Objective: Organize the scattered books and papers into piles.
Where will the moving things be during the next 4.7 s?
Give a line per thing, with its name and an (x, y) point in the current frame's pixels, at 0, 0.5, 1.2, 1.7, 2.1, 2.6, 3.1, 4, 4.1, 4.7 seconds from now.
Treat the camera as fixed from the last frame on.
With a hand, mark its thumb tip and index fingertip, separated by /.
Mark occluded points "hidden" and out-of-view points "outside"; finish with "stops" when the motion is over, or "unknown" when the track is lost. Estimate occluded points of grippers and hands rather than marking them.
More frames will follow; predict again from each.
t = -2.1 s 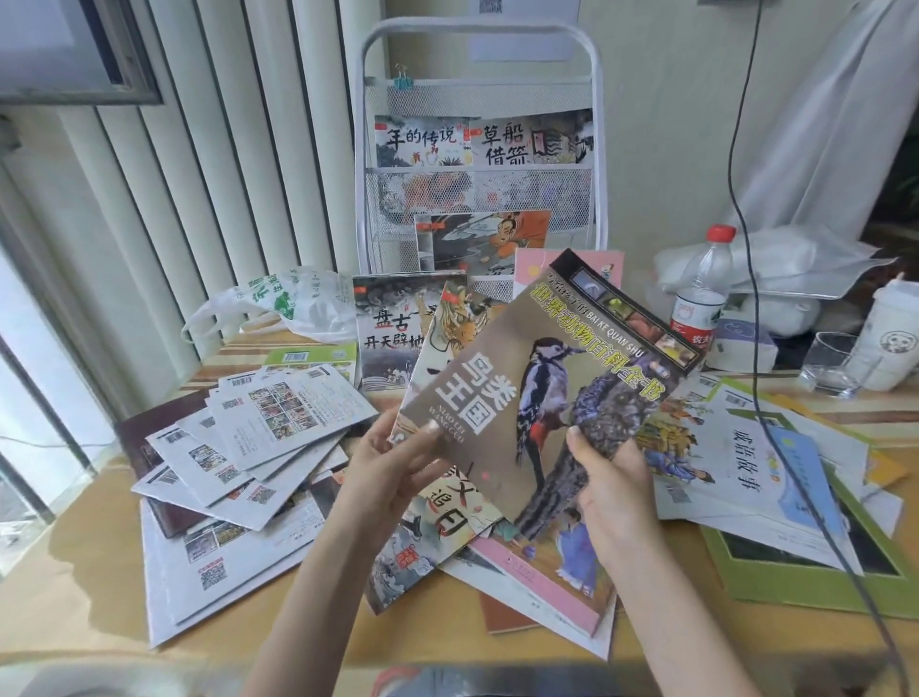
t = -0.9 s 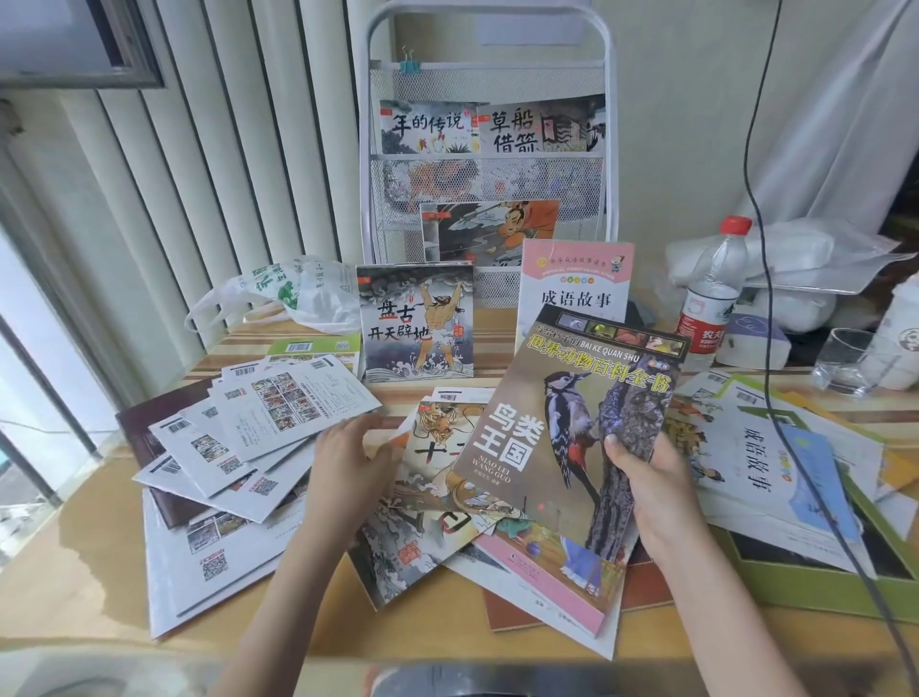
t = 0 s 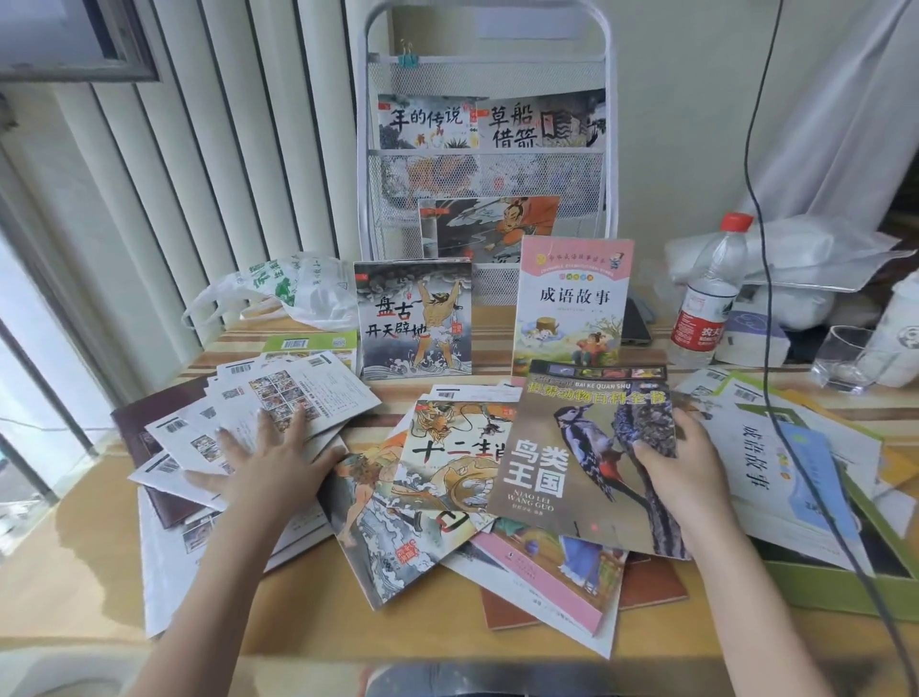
brown woodpecker book: (592, 457) (688, 478) (698, 481) stops
zodiac picture book: (459, 453) (459, 453) (474, 456) (485, 448) (499, 399) (455, 448) (480, 428) (489, 416) (515, 387) (471, 367)
gray running-giant picture book: (399, 520) (399, 520) (399, 520) (410, 538) (409, 495) (346, 468) (371, 454) (380, 456) (407, 436) (352, 381)
left hand: (345, 432)/(296, 399) (348, 439)/(288, 403) (439, 448)/(409, 401) (473, 461)/(441, 412) (396, 410)/(350, 392) (424, 424)/(433, 423) (396, 408)/(420, 419) (391, 421)/(390, 415) (383, 422)/(378, 420) (391, 402)/(418, 386)
right hand: (636, 436)/(673, 401) (750, 475)/(725, 448) (510, 460)/(530, 412) (500, 438)/(524, 426) (532, 421)/(563, 382) (489, 455)/(521, 400) (543, 429)/(550, 415) (556, 421)/(561, 411) (572, 417)/(578, 418) (527, 407)/(538, 378)

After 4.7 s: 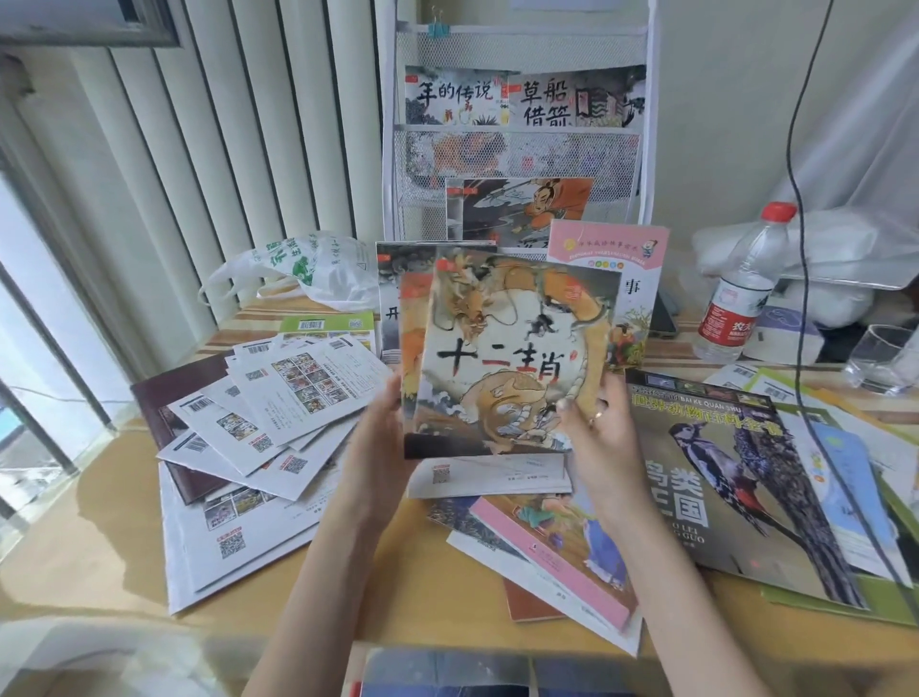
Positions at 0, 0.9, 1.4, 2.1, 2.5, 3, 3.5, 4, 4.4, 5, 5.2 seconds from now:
zodiac picture book: (514, 355) (420, 397) (379, 370) (429, 373) (435, 352) hidden hidden hidden hidden hidden hidden
Eight Immortals picture book: (488, 474) (488, 474) (483, 415) (532, 386) (547, 361) (523, 408) (495, 461) (516, 463) stops
Three Monks picture book: (316, 384) (316, 384) (316, 384) (316, 384) (316, 384) (316, 384) (316, 384) (304, 380) (276, 373) (322, 333) (367, 350)
left hand: (419, 387)/(444, 372) (403, 418)/(386, 415) (375, 397)/(359, 412) (437, 401)/(454, 406) (446, 385)/(460, 408) (476, 379)/(463, 368) (390, 428)/(396, 397) (284, 407)/(229, 379) (255, 394)/(193, 353) (274, 368)/(266, 338) (304, 373)/(319, 363)
right hand: (556, 397)/(568, 368) (549, 450)/(549, 404) (534, 410)/(517, 403) (587, 372)/(585, 352) (588, 334)/(602, 309) (542, 375)/(577, 357) (516, 414)/(531, 367) (345, 379)/(377, 359) (357, 373)/(350, 352) (363, 344)/(364, 340) (400, 366)/(410, 344)

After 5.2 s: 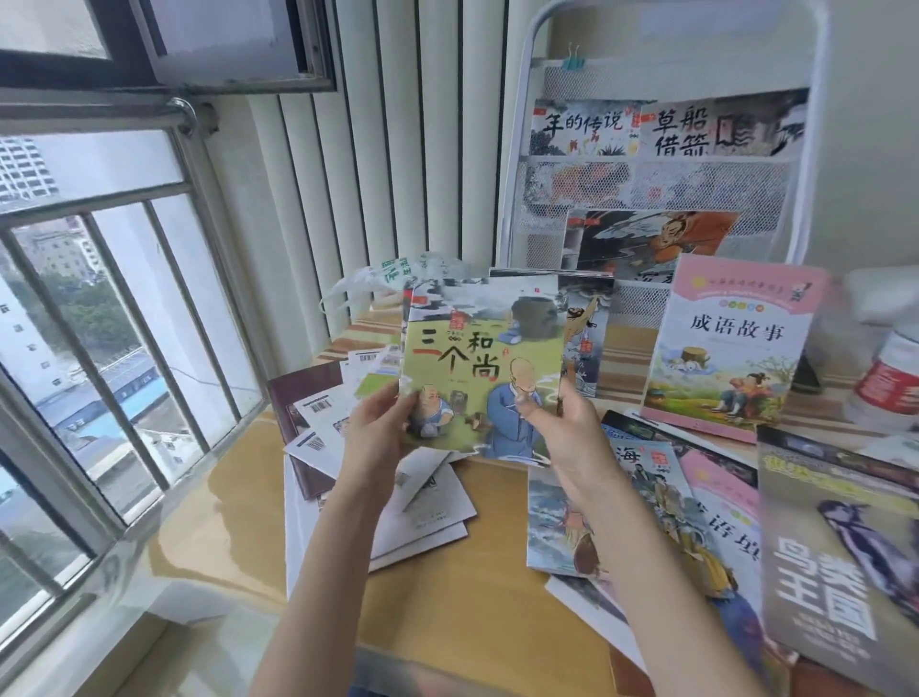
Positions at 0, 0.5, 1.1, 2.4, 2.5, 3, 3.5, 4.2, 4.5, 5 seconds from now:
Eight Immortals picture book: (625, 510) (625, 510) (611, 564) hidden hidden hidden hidden hidden hidden hidden
Three Monks picture book: (481, 377) (612, 435) (600, 483) (553, 337) (552, 334) (552, 335) (540, 335) stops
green idiom storybook: (379, 379) (379, 379) (379, 379) (379, 379) (379, 379) (379, 379) (379, 379) (432, 376) (430, 332) (587, 412)
left hand: (417, 391)/(431, 382) (530, 414)/(510, 444) (570, 472)/(575, 472) (525, 352)/(482, 322) (525, 347)/(486, 321) (518, 353)/(493, 332) (499, 375)/(458, 334) (437, 400)/(445, 405) (409, 304)/(408, 332) (567, 261)/(534, 274)
right hand: (509, 395)/(519, 373) (660, 433)/(668, 427) (646, 471)/(670, 448) (582, 351)/(612, 332) (576, 349)/(618, 325) (576, 351)/(620, 320) (600, 372)/(626, 330) (637, 454)/(652, 413) (600, 423)/(616, 384) (607, 397)/(599, 401)

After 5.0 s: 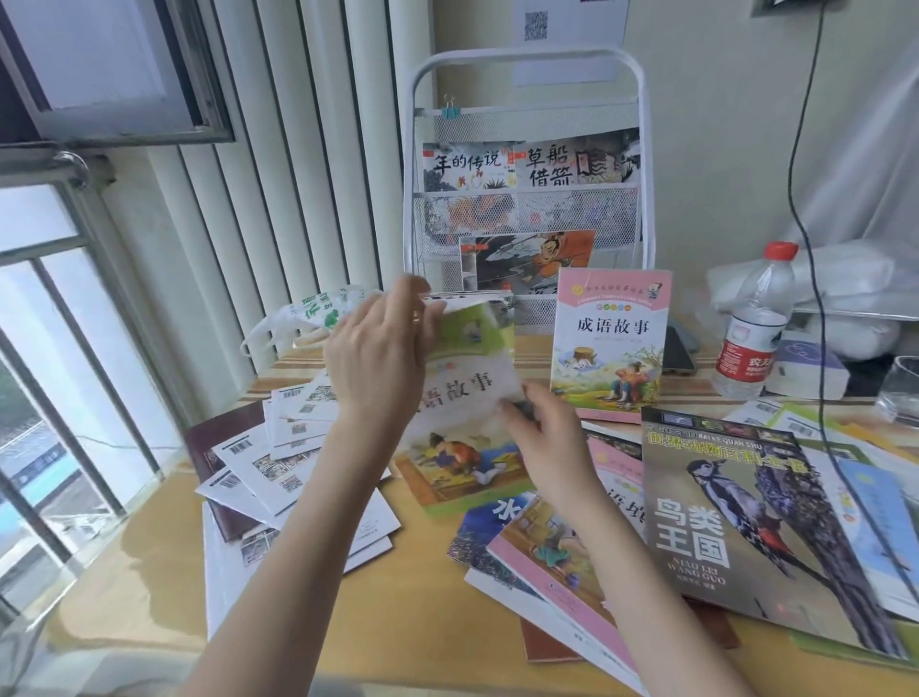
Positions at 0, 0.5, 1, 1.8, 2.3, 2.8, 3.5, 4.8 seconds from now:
brown woodpecker book: (747, 525) (747, 525) (747, 525) (747, 525) (747, 525) (747, 525) (747, 525) (814, 534)
green idiom storybook: (457, 410) (592, 499) (599, 507) (559, 440) (608, 312) (618, 341) (631, 338) (617, 351)
pink idiom puzzle book: (582, 546) (582, 546) (582, 546) (563, 330) (615, 227) (555, 319) (565, 324) hidden
blue sea animals book: (485, 529) (485, 529) (485, 529) (485, 529) (485, 529) (485, 529) (485, 529) (561, 579)
left hand: (429, 285)/(414, 298) (567, 495)/(541, 446) (560, 460)/(561, 475) (538, 399)/(522, 371) (591, 289)/(563, 278) (585, 369)/(540, 347) (560, 408)/(549, 406) (528, 476)/(529, 449)
right hand: (495, 398)/(490, 402) (625, 481)/(644, 492) (641, 515)/(660, 474) (608, 385)/(614, 381) (642, 291)/(653, 271) (652, 355)/(662, 351) (665, 354)/(672, 355) (698, 527)/(746, 484)

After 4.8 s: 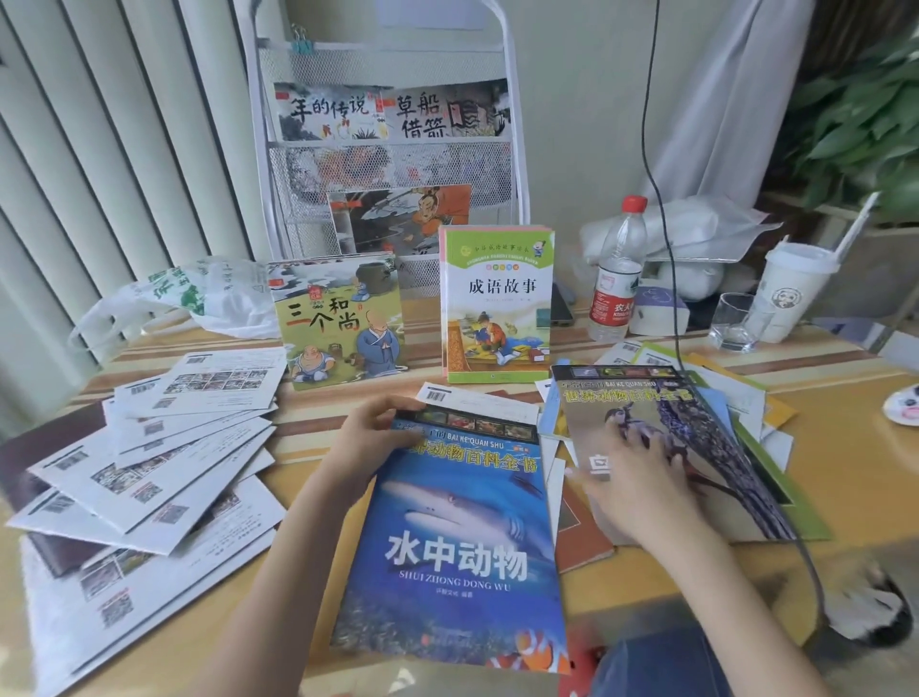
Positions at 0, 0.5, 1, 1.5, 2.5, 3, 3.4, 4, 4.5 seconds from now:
brown woodpecker book: (668, 448) (577, 452) (463, 485) stops
blue sea animals book: (459, 532) (467, 509) (469, 594) (521, 586) stops
blue idiom storybook: (718, 414) (718, 414) (718, 414) (659, 411) (514, 271) (503, 301) stops
Nezha picture book: hidden (601, 418) (601, 418) (601, 418) (601, 418) (601, 418) (601, 418) (636, 430) (623, 418)
left hand: (423, 439)/(422, 412) (415, 415)/(421, 402) (415, 427)/(392, 384) (409, 433)/(398, 386) (476, 307)/(455, 264) (468, 344)/(445, 291) (516, 377)/(530, 348) (581, 415)/(565, 389) (588, 417)/(558, 373)
right hand: (577, 460)/(615, 415) (511, 441)/(508, 443) (494, 397)/(505, 351) (591, 376)/(594, 384) (545, 313)/(550, 326) (552, 332)/(557, 357) (565, 430)/(604, 375) (629, 429)/(657, 409) (675, 444)/(669, 412)

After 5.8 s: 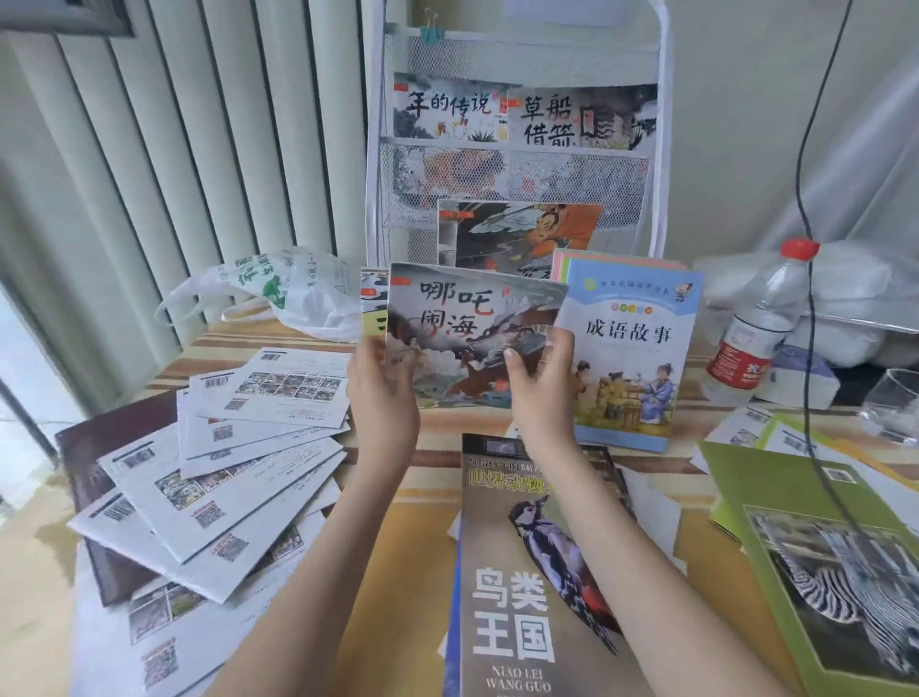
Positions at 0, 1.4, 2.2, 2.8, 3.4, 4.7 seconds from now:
Nezha picture book: (471, 338) (432, 343) stops
bunch of white-backed picture books: (223, 474) (246, 452) (239, 466) (224, 486) (249, 491) (275, 420)
left hand: (403, 355)/(393, 349) (185, 486)/(132, 461) (96, 483)/(89, 465) (60, 472)/(62, 460) (191, 454)/(168, 436) (196, 422)/(180, 401)
right hand: (510, 346)/(539, 329) (225, 448)/(251, 399) (306, 412)/(322, 396) (264, 460)/(290, 415) (308, 428)/(290, 415) (329, 379)/(329, 354)

